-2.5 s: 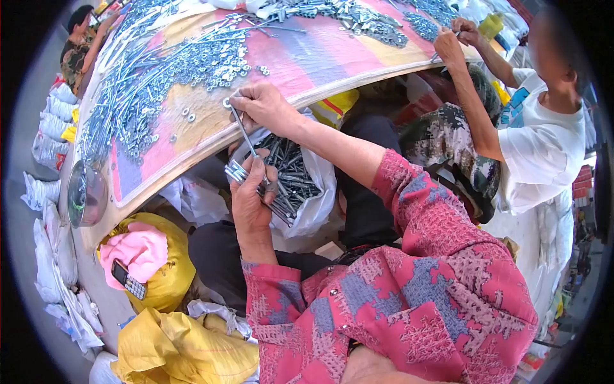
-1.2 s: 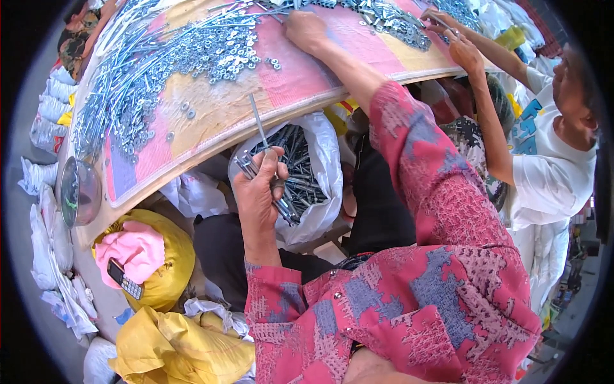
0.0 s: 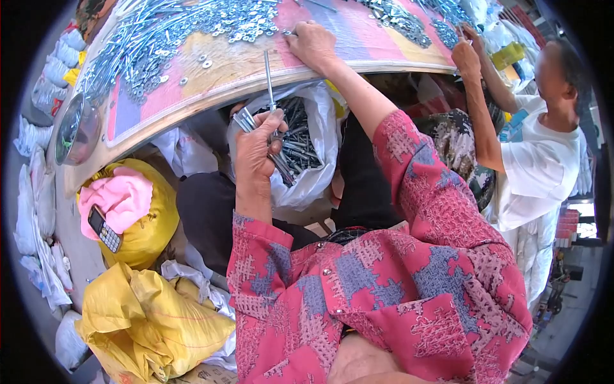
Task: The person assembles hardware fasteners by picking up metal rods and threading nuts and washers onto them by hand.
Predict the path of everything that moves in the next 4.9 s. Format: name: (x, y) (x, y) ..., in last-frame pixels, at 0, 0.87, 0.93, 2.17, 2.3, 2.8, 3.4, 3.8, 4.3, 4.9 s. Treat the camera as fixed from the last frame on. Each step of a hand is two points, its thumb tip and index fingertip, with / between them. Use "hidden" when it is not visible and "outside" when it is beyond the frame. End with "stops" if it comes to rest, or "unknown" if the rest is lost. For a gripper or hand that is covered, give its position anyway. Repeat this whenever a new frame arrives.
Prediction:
bundle of long steel bolts: (266, 147) (249, 151) (247, 154) (233, 161) (227, 166) (262, 162) (294, 153) (283, 152) (275, 162) (257, 156)
long steel bolt: (270, 84) (237, 87) (230, 88) (241, 89) (258, 90) hidden hidden hidden hidden hidden
long steel bolt: hidden hidden hidden hidden hidden hidden (312, 112) (297, 96) (284, 103) (263, 92)
flat steel washer: (272, 107) (245, 111) (240, 114) hidden hidden hidden hidden hidden hidden hidden
small hex nut: (287, 33) (243, 106) (238, 109) hidden hidden hidden hidden hidden hidden hidden
left hand: (278, 113)/(277, 116) (255, 117)/(252, 112) (250, 119)/(246, 113) (252, 132)/(247, 125) (248, 134)/(241, 125) (278, 147)/(278, 128) (299, 118)/(312, 121) (284, 118)/(298, 127) (277, 124)/(288, 131) (266, 121)/(275, 128)
right hand: (286, 36)/(297, 34) (250, 87)/(261, 87) (248, 94)/(258, 90) (241, 116)/(246, 120) (260, 114)/(269, 110) (264, 139)/(270, 138) (318, 70)/(322, 79) (309, 16)/(315, 17) outside (293, 27)/(293, 41)

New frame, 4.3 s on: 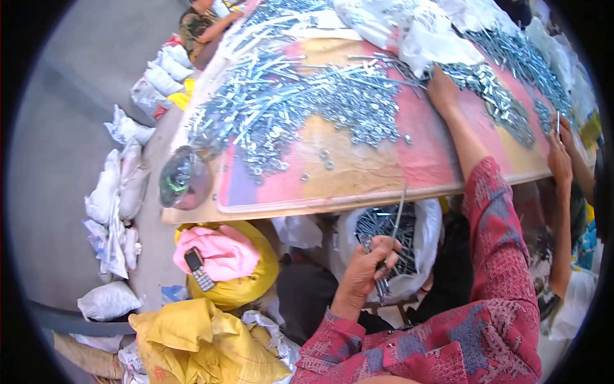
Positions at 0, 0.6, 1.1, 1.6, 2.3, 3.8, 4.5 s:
bundle of long steel bolts: (378, 274) (363, 264) (350, 277) (341, 277) (350, 274) (342, 278) (344, 270)
long steel bolt: (398, 219) (381, 207) (366, 221) (351, 219) (367, 212) (340, 217) (348, 214)
flat steel washer: hidden hidden hidden hidden hidden (327, 150) (343, 175)
short metal sleeves: hidden (412, 151) (367, 189) (348, 188) (393, 161) hidden hidden
left hand: (388, 239)/(396, 246) (379, 236)/(385, 241) (364, 246)/(371, 254) (351, 245)/(358, 250) (365, 244)/(370, 249) (347, 245)/(354, 236) (357, 240)/(361, 230)
right hand: (433, 80)/(434, 73) (418, 139)/(416, 153) (370, 179)/(366, 191) (356, 178)/(344, 183) (399, 158)/(392, 162) (331, 155)/(339, 149) (344, 179)/(346, 181)

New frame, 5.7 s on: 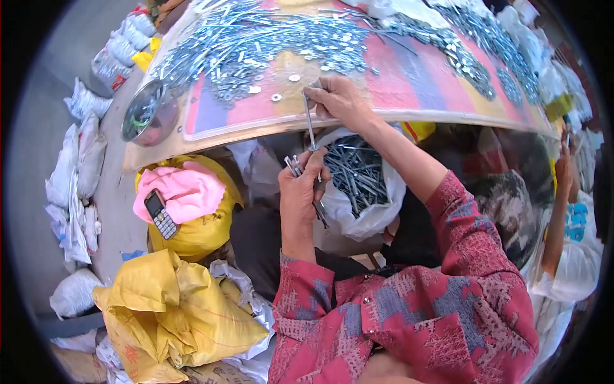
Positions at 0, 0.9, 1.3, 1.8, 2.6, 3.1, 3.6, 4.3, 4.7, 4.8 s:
bundle of long steel bolts: (307, 191) (344, 181) (345, 181) (342, 182) (305, 169) (317, 180) (312, 185) (304, 191) (309, 192) (325, 180)
long steel bolt: (309, 122) (355, 119) (359, 121) (360, 120) (300, 110) (302, 112) (296, 118) (321, 119) hidden hidden
flat steel washer: (314, 149) (354, 143) (357, 146) (355, 147) (330, 140) (313, 136) (305, 142) hidden hidden hidden
small hex nut: hidden hidden (369, 68) (356, 142) (308, 125) (310, 131) (303, 135) hidden hidden hidden
left hand: (318, 152)/(323, 153) (359, 149)/(356, 150) (363, 149)/(360, 151) (361, 153)/(358, 154) (325, 153)/(324, 146) (316, 153)/(317, 149) (312, 160)/(308, 152) (328, 164)/(326, 163) (306, 154)/(315, 154) (319, 151)/(330, 148)
right hand: (307, 87)/(312, 98) (372, 88)/(371, 77) (371, 69)/(379, 71) (364, 106)/(366, 108) (326, 167)/(321, 149) (319, 162)/(318, 145) (298, 210)/(288, 189) (315, 159)/(314, 146) (351, 178)/(347, 173) (348, 174)/(339, 171)

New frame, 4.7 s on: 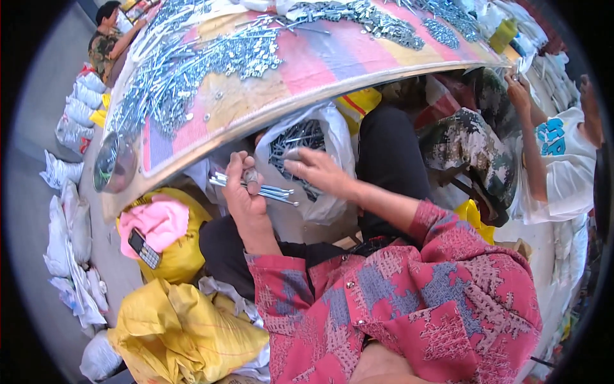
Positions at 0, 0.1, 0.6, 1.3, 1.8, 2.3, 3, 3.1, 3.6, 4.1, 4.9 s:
bundle of long steel bolts: (253, 188) (265, 174) (276, 171) (285, 163) (286, 165) (280, 165) (284, 161) (286, 167) (327, 226) (346, 219) (259, 142)
small handful of steel bolts: hidden hidden hidden hidden (289, 26) (287, 25) (285, 106) (290, 142) hidden hidden hidden
left hand: (239, 156)/(249, 154) (252, 149)/(261, 144) (275, 142)/(285, 147) (289, 139)/(298, 144) (290, 142)/(298, 146) (281, 141)/(288, 143) (271, 137)/(284, 128) (271, 143)/(284, 130) (323, 208)/(328, 204) (352, 205)/(357, 203) (243, 120)/(253, 120)
right hand: (285, 164)/(286, 162) (279, 161)/(277, 162) (283, 58)/(282, 52) (296, 22)/(300, 21) (300, 28)/(300, 24) (291, 31)/(291, 27) (290, 112)/(292, 119) (296, 146)/(298, 153) (338, 196)/(341, 193) (332, 174)/(335, 183) (285, 125)/(279, 106)

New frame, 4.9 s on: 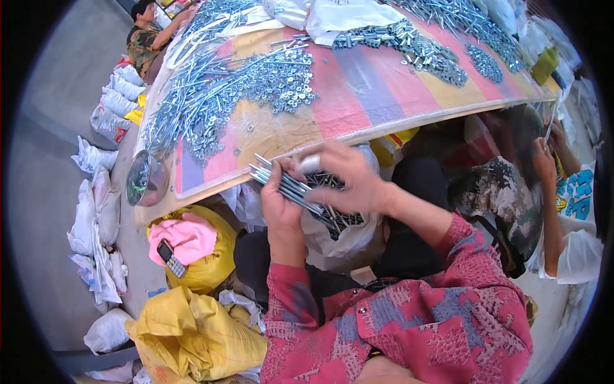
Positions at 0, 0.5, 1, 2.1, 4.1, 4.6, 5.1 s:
bundle of long steel bolts: (288, 187) (288, 179) (286, 179) (294, 179) (291, 178) (293, 196) (294, 210)
long steel bolt: hidden hidden hidden hidden hidden (305, 93) (303, 172)
left hand: (274, 163)/(283, 164) (270, 156)/(280, 161) (276, 157)/(287, 162) (290, 159)/(302, 163) (281, 162)/(292, 161) (283, 162)/(288, 171) (305, 189)/(310, 185)
right hand: (312, 184)/(306, 166) (288, 57)/(287, 55) (281, 49)/(281, 45) (265, 57)/(262, 55) (334, 49)/(334, 42) (308, 101)/(295, 94) (320, 157)/(306, 145)

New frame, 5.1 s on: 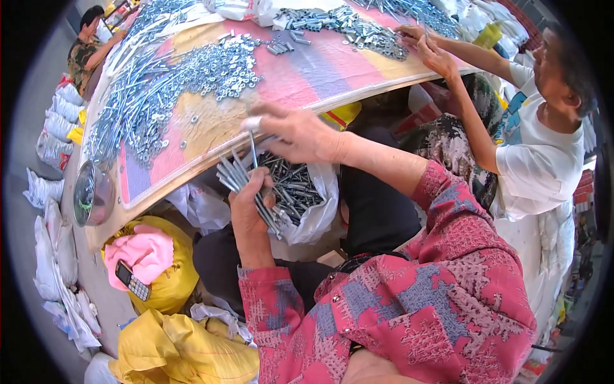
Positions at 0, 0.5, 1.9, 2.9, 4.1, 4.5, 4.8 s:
bundle of long steel bolts: (250, 197) (259, 193) (222, 217) (217, 208) (215, 217) (220, 211) (231, 203)
long steel bolt: (254, 156) (267, 141) (199, 170) (189, 157) (188, 168) (199, 158) (222, 147)
flat steel washer: hidden hidden (197, 117) hidden (199, 181) (211, 175) (232, 171)
left hand: (258, 172)/(263, 169) (269, 174)/(270, 174) (210, 192)/(219, 186) (208, 182)/(213, 177) (206, 190)/(210, 187) (218, 183)/(219, 182) (240, 178)/(237, 175)
right hand: (271, 136)/(256, 124) (301, 39)/(304, 33) (193, 118)/(199, 109) (201, 164)/(196, 159) (205, 83)/(204, 78) (187, 116)/(195, 111) (208, 111)/(214, 120)

